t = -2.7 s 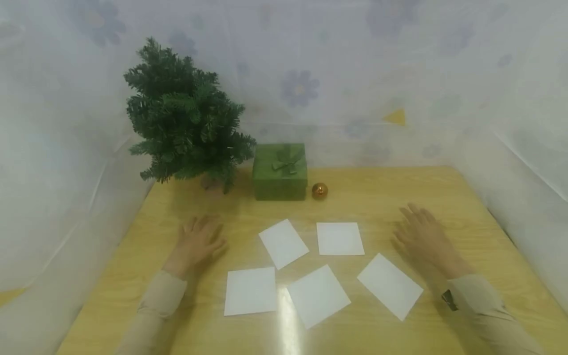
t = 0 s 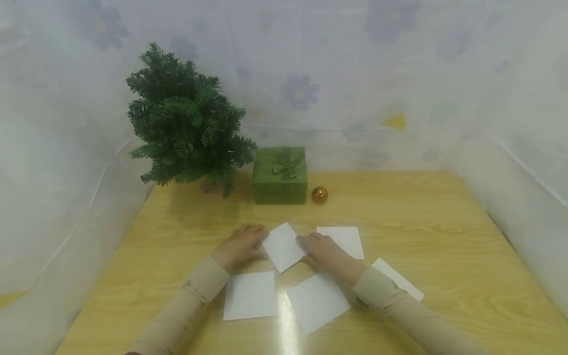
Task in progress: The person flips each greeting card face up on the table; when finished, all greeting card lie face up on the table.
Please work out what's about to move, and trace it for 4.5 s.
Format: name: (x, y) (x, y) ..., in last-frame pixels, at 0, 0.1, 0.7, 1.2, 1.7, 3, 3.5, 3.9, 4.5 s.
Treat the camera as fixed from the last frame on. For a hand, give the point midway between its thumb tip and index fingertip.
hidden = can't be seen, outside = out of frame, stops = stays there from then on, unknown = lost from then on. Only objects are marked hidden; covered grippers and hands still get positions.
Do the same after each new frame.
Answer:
navy thank-you greeting card: (284, 248) (284, 247) (282, 240) (279, 234) (285, 230) (292, 243) (288, 234) (289, 225) (294, 222)
left hand: (270, 244) (271, 245) (268, 237) (265, 229) (268, 226) (285, 235) (283, 223) (278, 216) (278, 221)
right hand: (304, 248) (304, 248) (303, 238) (300, 241) (302, 230) (309, 220) (306, 226) (312, 221) (314, 220)

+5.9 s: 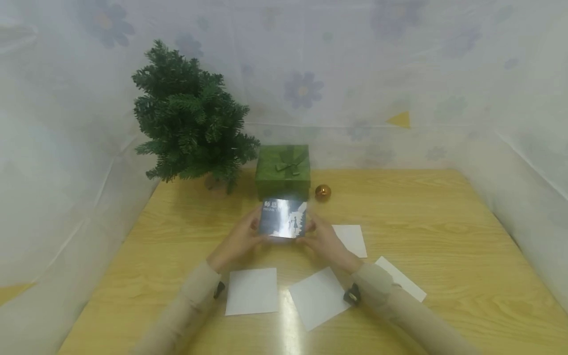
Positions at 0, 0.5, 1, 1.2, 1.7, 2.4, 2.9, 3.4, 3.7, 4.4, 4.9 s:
navy thank-you greeting card: (283, 218) (276, 226) (274, 229) stops
left hand: (270, 219) (267, 229) (265, 233) (265, 234) (264, 233) (264, 230) (305, 231) (323, 253) (326, 252) stops
right hand: (305, 223) (293, 234) (290, 238) (290, 239) (289, 240) (311, 230) (359, 233) (368, 247) (364, 252) (366, 246) (369, 241)

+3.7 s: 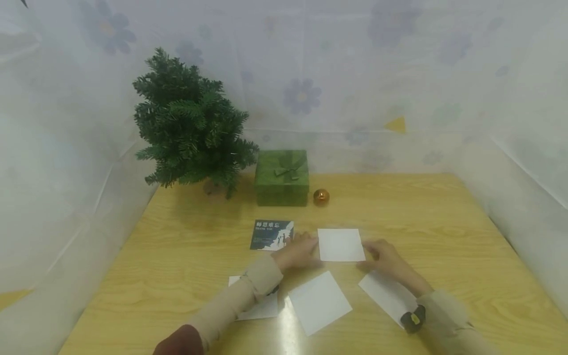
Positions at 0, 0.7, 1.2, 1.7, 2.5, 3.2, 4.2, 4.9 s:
birthday card with bunting: (342, 245) (342, 241) (343, 238) (343, 241) (343, 234) (342, 232) (321, 231) (320, 235)
left hand: (325, 256) (326, 255) (327, 253) (323, 248) (324, 225) (322, 230) (309, 237) (307, 238)
right hand: (363, 255) (364, 250) (367, 244) (369, 244) (370, 235) (365, 240) (343, 237) (340, 242)

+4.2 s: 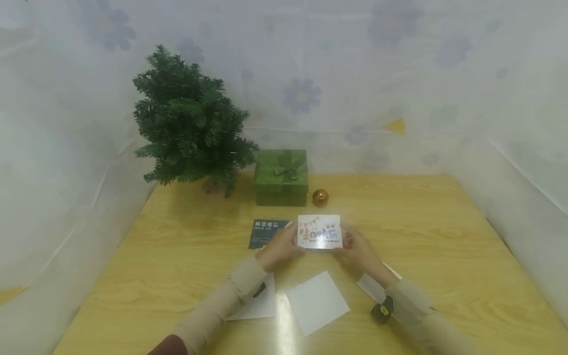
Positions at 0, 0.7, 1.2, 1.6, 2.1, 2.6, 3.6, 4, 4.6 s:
left hand: (308, 237) (306, 239) (306, 241) (307, 245) (307, 243) (342, 246) (368, 288) stops
right hand: (341, 237) (339, 242) (337, 244) (337, 244) (338, 243) (364, 244) (412, 297) (410, 299) (410, 302)

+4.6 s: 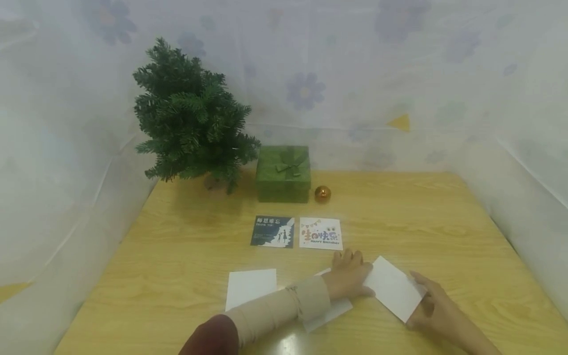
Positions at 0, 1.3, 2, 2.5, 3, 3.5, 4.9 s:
flower bouquet greeting card: (394, 289) (403, 264) (397, 254) (397, 252) (395, 250) (390, 248) (370, 232)
left hand: (374, 287) (380, 263) (375, 236) (374, 246) (371, 246) (366, 243) (354, 248)
right hand: (413, 299) (428, 265) (421, 265) (422, 263) (419, 261) (413, 255) (384, 241)

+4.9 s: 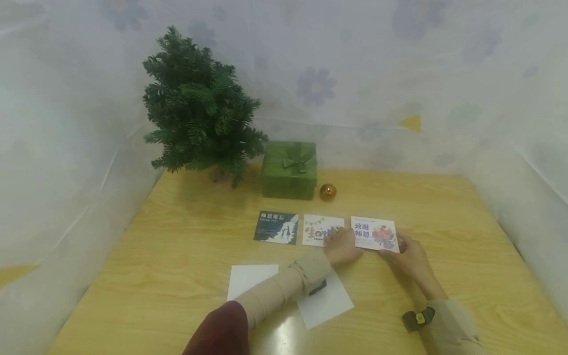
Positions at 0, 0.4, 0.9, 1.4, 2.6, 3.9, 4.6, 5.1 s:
birthday card with rainbow paint strokes: (251, 281) (251, 281) (251, 281) (251, 281) (253, 287) (255, 280) (263, 272) (268, 272)
left hand: (357, 248) (356, 249) (355, 250) (354, 248) (241, 283) (248, 293) (244, 273) (246, 265)
right hand: (388, 242) (390, 245) (388, 246) (390, 245) (285, 293) (277, 285) (287, 276) (294, 256)

